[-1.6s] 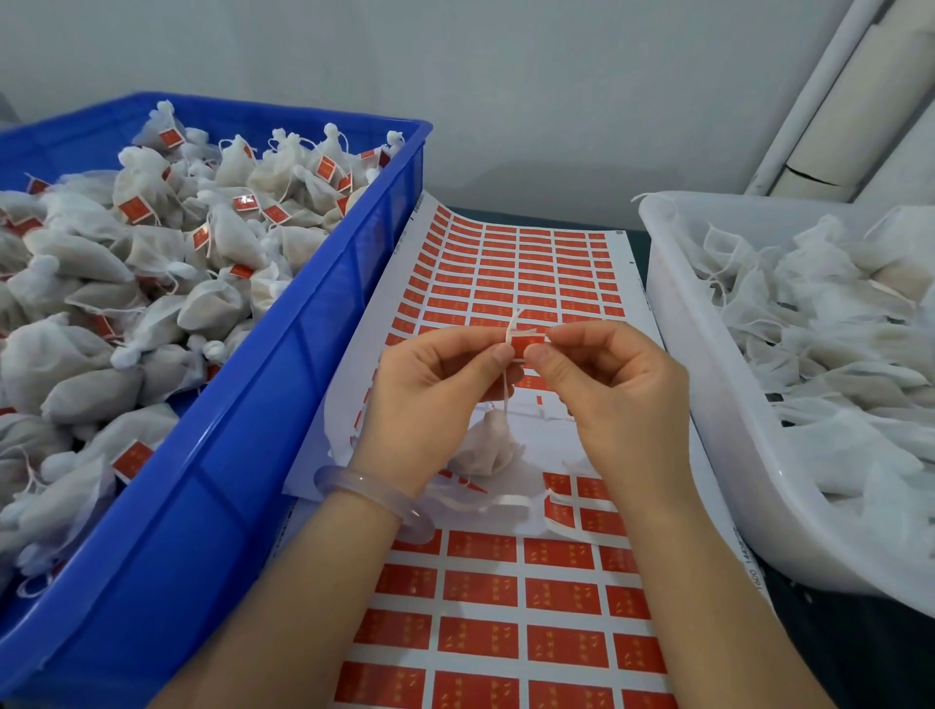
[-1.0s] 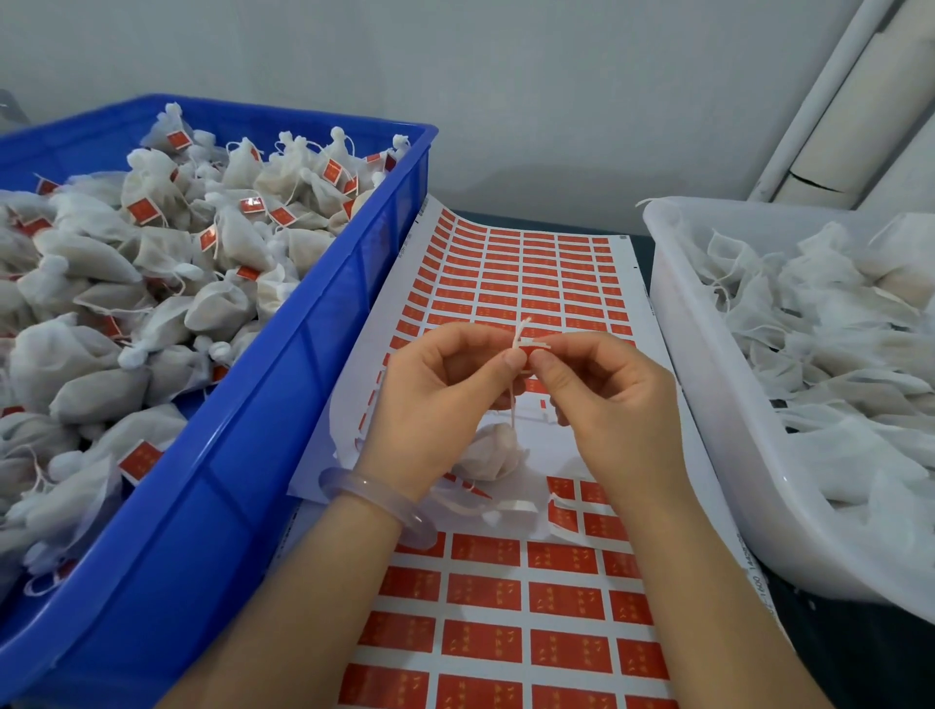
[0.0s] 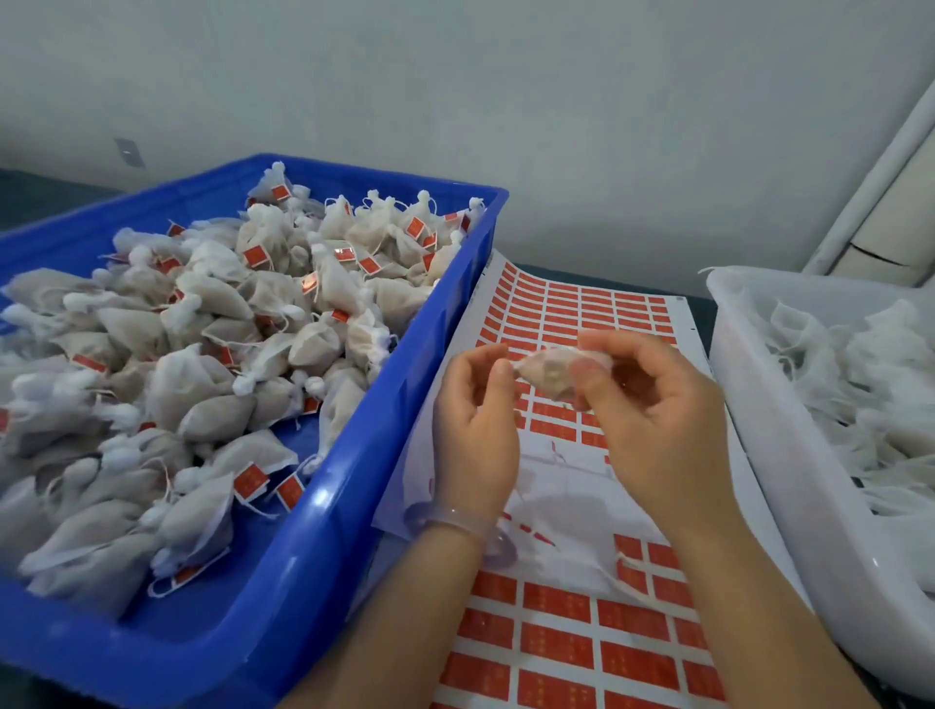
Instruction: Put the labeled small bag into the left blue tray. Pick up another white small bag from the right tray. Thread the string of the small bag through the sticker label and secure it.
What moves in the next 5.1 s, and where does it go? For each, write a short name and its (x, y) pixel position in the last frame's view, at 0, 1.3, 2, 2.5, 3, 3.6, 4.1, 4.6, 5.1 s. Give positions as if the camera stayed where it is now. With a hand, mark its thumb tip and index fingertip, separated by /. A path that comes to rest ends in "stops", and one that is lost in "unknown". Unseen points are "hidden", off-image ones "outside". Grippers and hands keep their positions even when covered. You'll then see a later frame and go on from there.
small white drawstring bag: hidden hidden hidden hidden (859, 426) (794, 344) (603, 447) (610, 454) (627, 459)
left hand: (503, 351)/(511, 337) (564, 390)/(567, 383) (553, 386)/(560, 383) (557, 389)/(566, 383) (557, 392)/(568, 386) (578, 386)/(586, 376) (600, 404)/(579, 394) (598, 414)/(581, 404) (605, 418)/(599, 398)
right hand: (571, 350)/(580, 333) (771, 432)/(764, 430) (829, 474)/(799, 457) (830, 486)/(841, 472) (841, 402)/(874, 401) (808, 281)/(826, 271) (633, 407)/(631, 383) (659, 407)/(660, 408) (604, 442)/(623, 382)

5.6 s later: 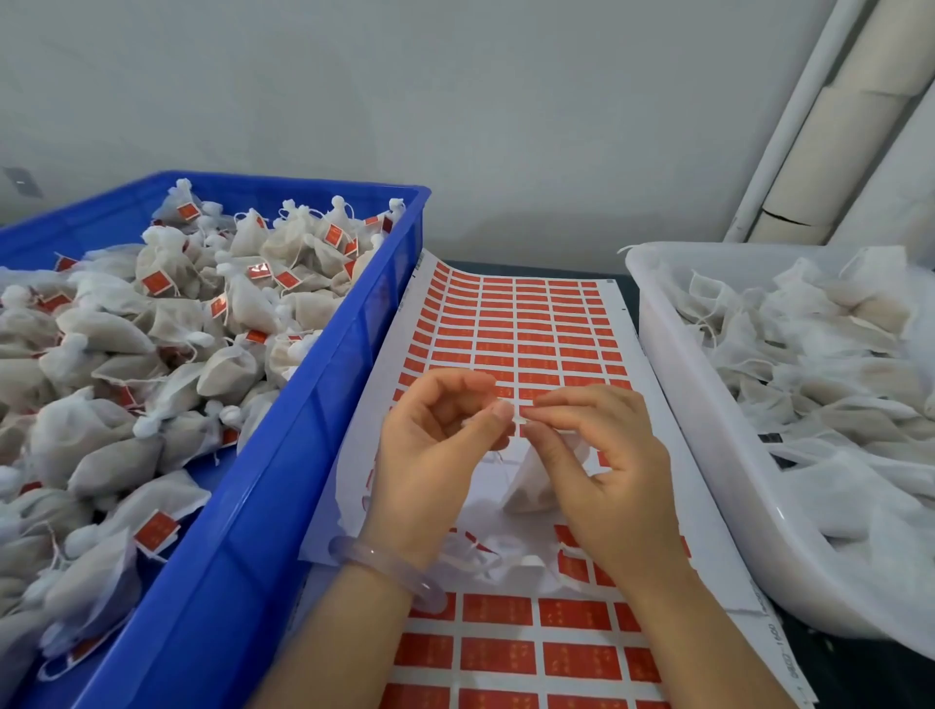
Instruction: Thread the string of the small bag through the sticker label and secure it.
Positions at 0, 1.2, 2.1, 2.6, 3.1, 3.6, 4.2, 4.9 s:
small white drawstring bag: (541, 474) (562, 478) (542, 485) (539, 468) (526, 466) (506, 471) (532, 476) (535, 470)
left hand: (511, 401)/(499, 378) (484, 391)/(478, 383) (502, 408)/(491, 403) (504, 385)/(533, 391) (542, 434)/(542, 402) (518, 408)/(522, 401) (499, 416)/(505, 411) (512, 426)/(507, 404)
right hand: (526, 422)/(520, 405) (533, 425)/(531, 410) (523, 424)/(525, 418) (557, 399)/(552, 402) (552, 396)/(539, 406) (533, 422)/(512, 443) (524, 427)/(500, 427) (528, 419)/(522, 411)

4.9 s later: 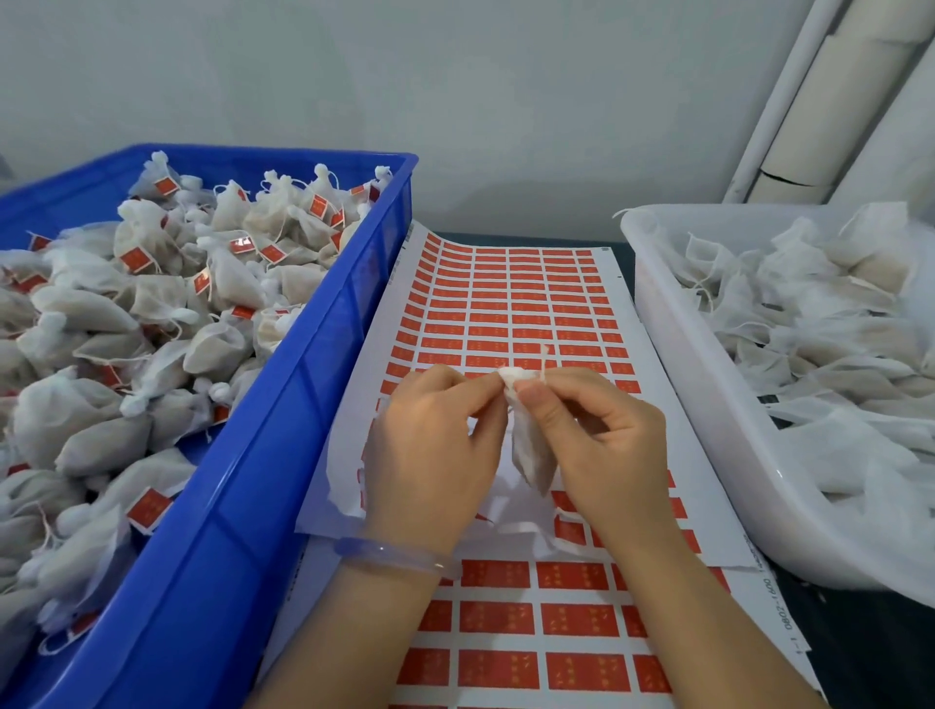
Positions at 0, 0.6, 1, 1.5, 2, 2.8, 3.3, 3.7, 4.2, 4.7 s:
small white drawstring bag: (530, 436) (512, 446) (512, 430) (516, 446) (525, 464) (516, 453) (502, 451) (504, 445) (509, 438) (530, 450)
left hand: (507, 394)/(501, 372) (517, 378)/(519, 391) (489, 367)/(528, 365) (506, 375)/(531, 385) (536, 396)/(547, 411) (534, 392)/(540, 404) (500, 388)/(516, 393) (504, 388)/(512, 378) (505, 395)/(523, 414) (508, 393)/(531, 404)
right hand: (522, 384)/(515, 375) (519, 398)/(506, 393) (536, 385)/(520, 384) (531, 382)/(513, 384) (541, 378)/(520, 384) (518, 397)/(506, 402) (503, 408)/(498, 414) (511, 401)/(508, 409) (512, 389)/(514, 399) (500, 406)/(500, 387)

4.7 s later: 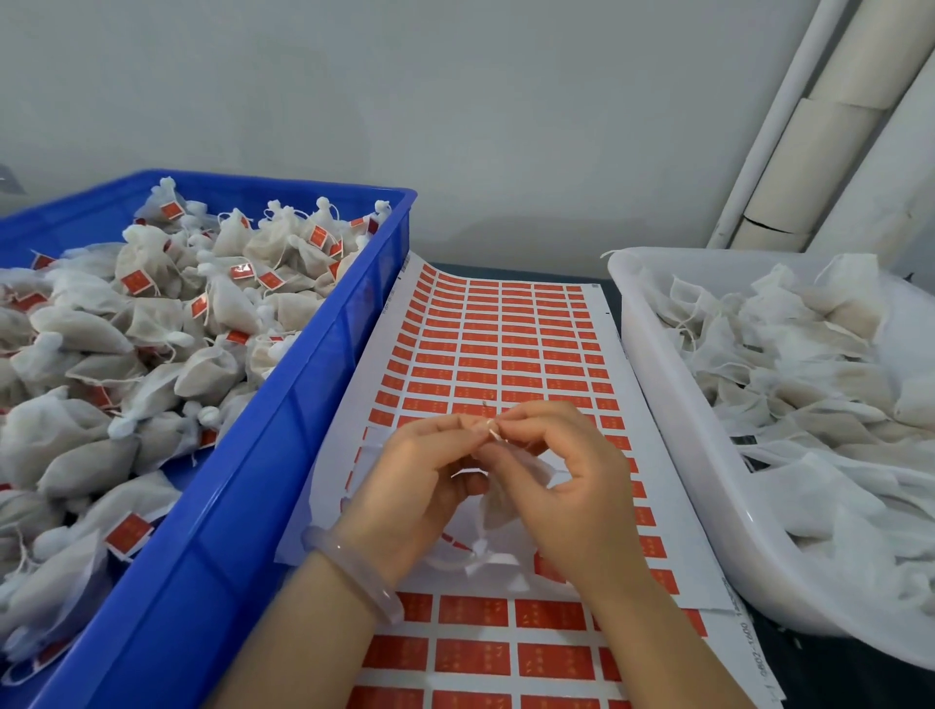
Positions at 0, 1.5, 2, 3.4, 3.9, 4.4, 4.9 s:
small white drawstring bag: (511, 485) (508, 495) (523, 503) (510, 511) (510, 501) (512, 506) (487, 503)
left hand: (492, 428)/(515, 439) (512, 448)/(504, 431) (514, 443)/(510, 426) (507, 440)/(515, 429) (505, 458)/(506, 444) (533, 473)/(527, 432) (522, 437)/(517, 440)
right hand: (482, 441)/(484, 422) (520, 418)/(501, 431) (517, 410)/(506, 429) (538, 415)/(516, 428) (548, 403)/(529, 429) (583, 398)/(549, 410) (545, 398)/(514, 418)

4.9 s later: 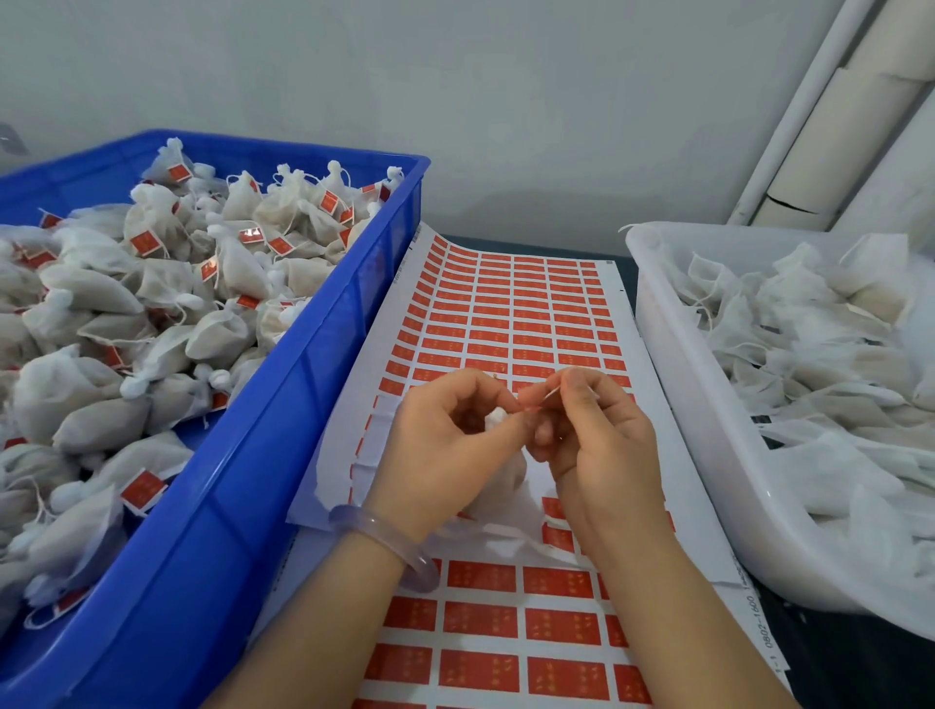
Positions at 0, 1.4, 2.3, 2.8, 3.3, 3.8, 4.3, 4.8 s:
small white drawstring bag: (500, 471) (474, 418) (429, 431) (443, 441) (458, 451) (462, 458) (461, 473) (466, 505)
left hand: (536, 407)/(531, 409) (451, 353)/(466, 360) (407, 323)/(413, 352) (431, 334)/(445, 353) (459, 349)/(472, 364) (464, 355)/(479, 368) (471, 364)/(489, 374) (488, 386)/(501, 402)
right hand: (561, 368)/(529, 386) (653, 356)/(627, 363) (502, 525)/(502, 433) (527, 497)/(508, 485) (537, 494)/(512, 491) (526, 491)/(501, 488) (541, 476)/(528, 488) (544, 468)/(540, 472)

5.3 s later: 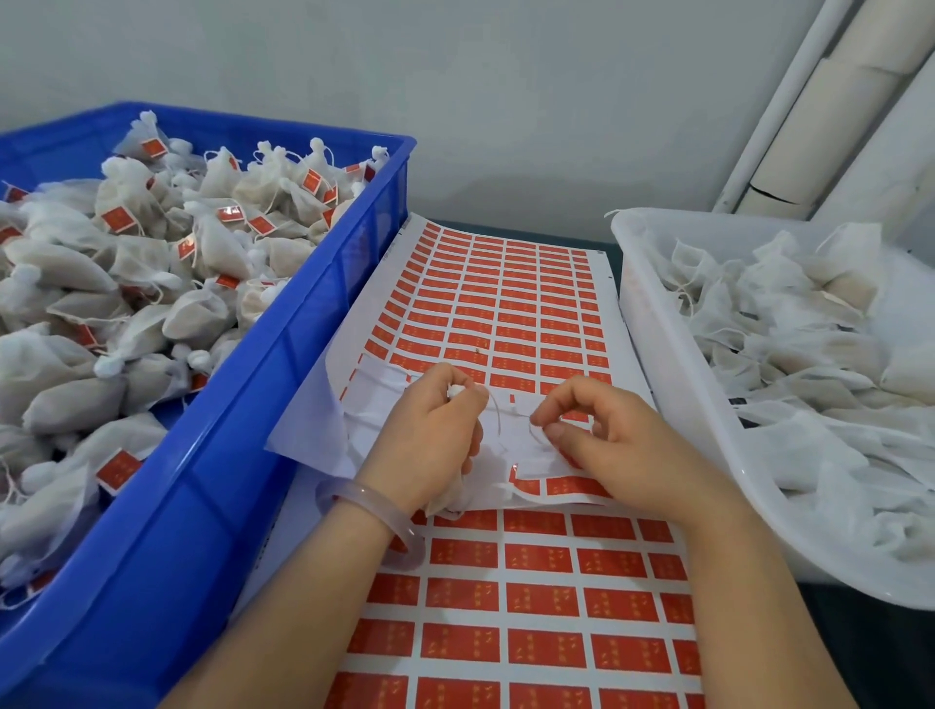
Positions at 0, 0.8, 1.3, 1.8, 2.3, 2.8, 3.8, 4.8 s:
small white drawstring bag: (450, 490) (446, 499) (432, 466) (410, 417) (473, 470) (481, 468) (493, 481) (493, 480)
red sticker label: hidden (561, 432) (544, 446) (544, 420) (548, 365) (519, 380) (526, 380) (535, 376)
sheet of red stickers: (485, 365) (482, 369) (474, 389) (489, 432) (489, 440) stops
left hand: (473, 370)/(487, 385) (486, 395)/(499, 414) unknown
right hand: (536, 420)/(528, 425) (545, 389)/(541, 393) (527, 397)/(522, 416) (536, 373)/(525, 387) (559, 356)/(562, 339) (523, 373)/(524, 368) (526, 375)/(521, 362) (524, 369)/(537, 345)

